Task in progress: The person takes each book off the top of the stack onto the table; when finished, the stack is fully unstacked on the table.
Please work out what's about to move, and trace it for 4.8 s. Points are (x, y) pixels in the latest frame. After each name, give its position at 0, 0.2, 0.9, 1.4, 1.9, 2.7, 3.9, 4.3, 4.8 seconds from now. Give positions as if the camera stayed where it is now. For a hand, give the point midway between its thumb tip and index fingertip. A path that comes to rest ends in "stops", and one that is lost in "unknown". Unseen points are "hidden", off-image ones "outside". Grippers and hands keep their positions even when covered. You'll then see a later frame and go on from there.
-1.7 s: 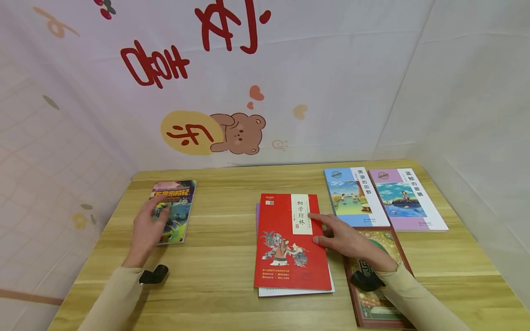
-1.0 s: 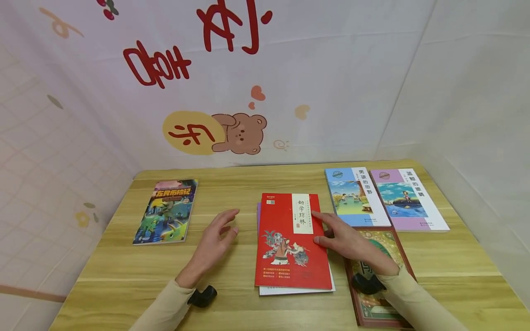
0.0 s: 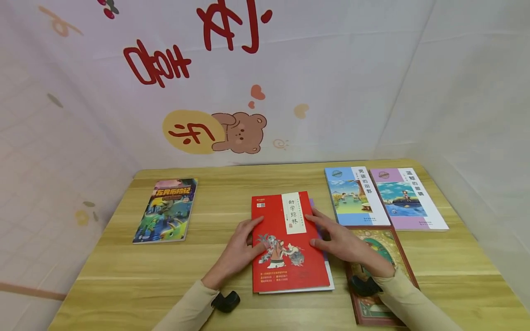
red book with white title strip: (288, 241) (288, 242) (266, 235) (251, 222) (235, 208) (219, 202) (222, 211) stops
purple book with cartoon children: (329, 272) (329, 272) (329, 272) (329, 272) (329, 272) (329, 272) (329, 272) (329, 272) (297, 249)
left hand: (266, 232) (266, 234) (247, 221) (229, 211) (210, 199) (193, 192) (206, 204) (233, 217) (256, 237)

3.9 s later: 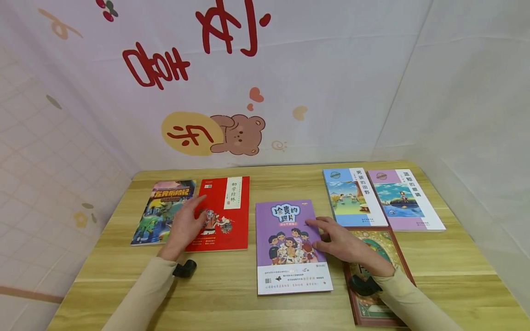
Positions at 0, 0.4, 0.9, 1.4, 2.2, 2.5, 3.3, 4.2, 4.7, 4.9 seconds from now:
purple book with cartoon children: (292, 246) (292, 246) (292, 245) (290, 247) (288, 248) (280, 248) (271, 249) (229, 259) (212, 278) (212, 288)
left hand: (205, 205) (231, 218) (255, 238) (260, 241) (265, 238) (258, 237) (255, 238) (212, 247) (192, 262) (191, 270)

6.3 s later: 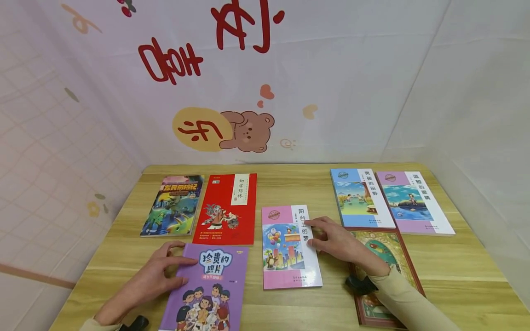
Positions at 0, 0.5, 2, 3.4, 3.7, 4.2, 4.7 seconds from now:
pink and white book with balloons: (291, 246) (291, 246) (291, 246) (293, 242) (292, 242) (290, 221) (288, 203)
left hand: (192, 275) (195, 253) (247, 244) (274, 232) (280, 235) (276, 215) (276, 198)
right hand: (307, 234) (307, 234) (308, 234) (308, 233) (308, 233) (317, 226) (319, 229)

